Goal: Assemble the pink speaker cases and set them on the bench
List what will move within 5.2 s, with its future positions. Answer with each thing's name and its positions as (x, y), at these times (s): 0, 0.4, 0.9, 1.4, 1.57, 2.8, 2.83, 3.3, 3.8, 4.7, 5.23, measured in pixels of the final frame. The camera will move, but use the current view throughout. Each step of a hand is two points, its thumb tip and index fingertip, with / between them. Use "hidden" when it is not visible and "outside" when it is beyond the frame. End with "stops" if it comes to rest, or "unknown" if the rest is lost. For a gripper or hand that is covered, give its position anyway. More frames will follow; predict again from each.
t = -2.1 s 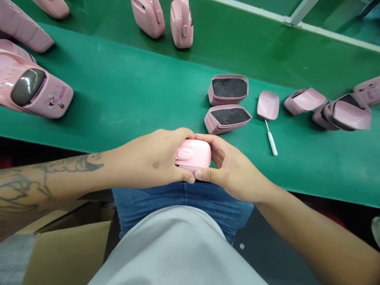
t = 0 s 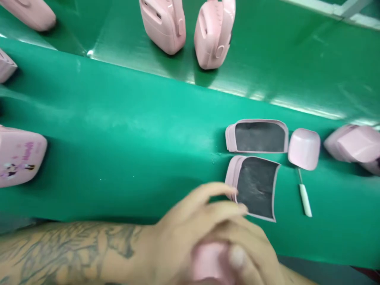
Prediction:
pink speaker with handle: (211, 263) (189, 257) outside outside outside (196, 278) (196, 279) (186, 267) outside outside hidden
left hand: outside/(245, 234) outside/(173, 227) outside unknown

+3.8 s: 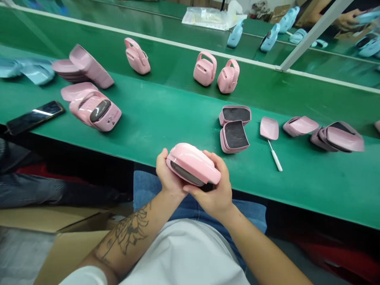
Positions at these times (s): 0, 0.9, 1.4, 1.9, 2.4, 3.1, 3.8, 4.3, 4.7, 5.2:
pink speaker with handle: (193, 166) (201, 163) (240, 146) (292, 96) (310, 54) (304, 94) stops
pink speaker with handle: (228, 78) (228, 78) (228, 78) (228, 78) (228, 78) (239, 79) (213, 114) (207, 111) (204, 110) (203, 110)
pink speaker with handle: (205, 70) (205, 70) (205, 70) (205, 70) (205, 70) (208, 64) (153, 90) stops
right hand: (185, 185)/(211, 153) (191, 187)/(217, 155) (223, 165)/(258, 135) (313, 111)/(278, 109) (305, 63)/(303, 69) (247, 65)/(251, 65) (226, 79)/(236, 104) (230, 87)/(224, 100) (235, 121)/(233, 123) (261, 104)/(256, 102)

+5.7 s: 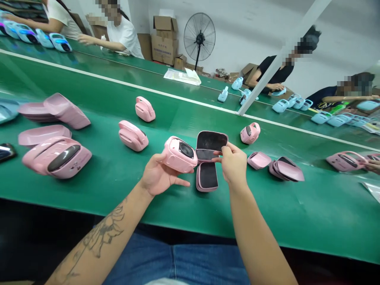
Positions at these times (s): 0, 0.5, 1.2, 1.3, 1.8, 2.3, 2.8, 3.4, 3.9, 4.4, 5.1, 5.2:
pink speaker with handle: (180, 155) (168, 203) (166, 236) (166, 238) (169, 238) (170, 243) (172, 245) (174, 245) (176, 237) (176, 234) (174, 240) (175, 240)
pink cover with black lining: (212, 142) (178, 183) (187, 226) (187, 229) (192, 232) (187, 240) (186, 245) (188, 244) (188, 237) (189, 234) (186, 245) (186, 246)
left hand: (167, 153)/(186, 153) (149, 187)/(184, 198) (163, 237)/(178, 234) (164, 240)/(180, 230) (171, 237)/(186, 229) (176, 242)/(186, 222) (184, 253)/(191, 234) (187, 248)/(193, 230) (189, 241)/(190, 212) (192, 235)/(191, 212) (191, 242)/(180, 207) (190, 242)/(180, 208)
right hand: (223, 148)/(215, 143) (194, 195)/(190, 182) (185, 265)/(188, 217) (186, 277)/(187, 216) (187, 280)/(192, 207) outside/(187, 215) (180, 284)/(187, 217) outside/(188, 219) (181, 270)/(187, 217) (181, 268)/(187, 214) (178, 264)/(185, 228) (177, 266)/(184, 228)

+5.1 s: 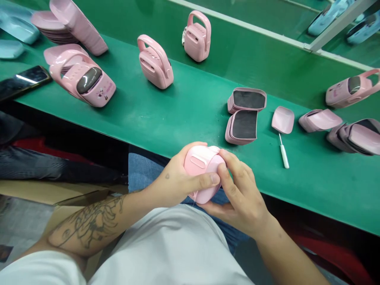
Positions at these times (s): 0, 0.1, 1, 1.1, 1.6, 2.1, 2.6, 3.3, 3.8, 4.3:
pink speaker with handle: (201, 172) (202, 171) (201, 166) (201, 166) (218, 146) (220, 154) (212, 148) (210, 131) (195, 142) (322, 37)
pink cover with black lining: (211, 179) (212, 179) (210, 174) (209, 174) (226, 159) (216, 171) (206, 166) (205, 148) (191, 154) (298, 55)
left hand: (225, 175)/(207, 147) (223, 175)/(206, 148) (220, 154)/(215, 148) (218, 154)/(214, 149) (210, 176)/(196, 120) (208, 166)/(205, 133) (175, 124)/(200, 130) (170, 115)/(197, 125) (175, 119)/(185, 126) (220, 88)/(220, 86)
right hand: (201, 191)/(219, 161) (200, 192)/(218, 161) (200, 193)/(215, 146) (199, 193)/(213, 146) (242, 159)/(209, 138) (231, 169)/(227, 140) (228, 168)/(220, 138) (240, 141)/(220, 127) (234, 155)/(215, 122) (295, 69)/(319, 62)

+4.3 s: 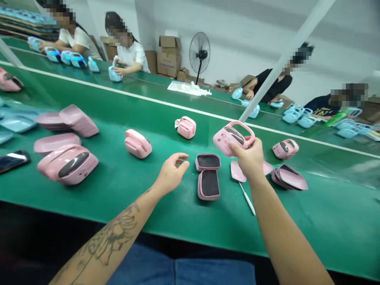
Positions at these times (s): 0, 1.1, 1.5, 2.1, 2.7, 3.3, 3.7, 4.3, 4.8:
pink speaker with handle: (233, 139) (255, 144) stops
pink speaker with handle: (186, 127) (186, 127) (186, 127) (186, 127) (186, 127) (202, 126) (185, 166) (176, 194) (167, 222)
pink cover with black lining: (227, 144) (249, 145) stops
pink cover with black lining: (208, 161) (210, 159) (211, 156) (211, 157) (228, 148) (243, 146) (248, 157) (209, 203) (195, 214)
left hand: (189, 162)/(190, 158) (201, 153)/(201, 155) (201, 149)/(201, 152) (203, 153)/(205, 153) (211, 134)/(212, 138) (210, 131)/(196, 115) (179, 143)/(189, 144) unknown
right hand: (229, 149)/(241, 143) (217, 152)/(219, 151) (219, 147)/(219, 148) (224, 152)/(221, 149) (247, 137)/(226, 138) (263, 141)/(243, 135) (277, 155)/(247, 140) (232, 200)/(207, 186) (207, 236)/(196, 196)

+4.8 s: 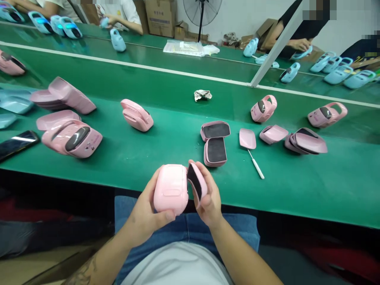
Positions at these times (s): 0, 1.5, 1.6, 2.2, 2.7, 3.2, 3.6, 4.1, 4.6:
pink speaker with handle: (171, 190) (166, 206) (165, 206) (167, 210) (168, 212) (167, 206) (165, 205) (182, 190) (180, 196)
pink cover with black lining: (197, 181) (186, 205) (186, 205) (187, 211) (185, 215) (185, 206) (183, 204) (187, 198) (185, 209)
left hand: (176, 210)/(167, 168) (186, 202)/(180, 179) (186, 202)/(180, 179) (188, 208)/(180, 180) (188, 214)/(179, 182) (190, 199)/(182, 179) (185, 199)/(179, 176) (179, 214)/(171, 169) (184, 205)/(176, 172)
right hand: (209, 199)/(197, 165) (177, 233)/(185, 186) (177, 233)/(185, 187) (183, 229)/(186, 194) (181, 236)/(184, 202) (181, 229)/(183, 187) (179, 233)/(188, 184) (207, 190)/(190, 174) (202, 202)/(196, 177)

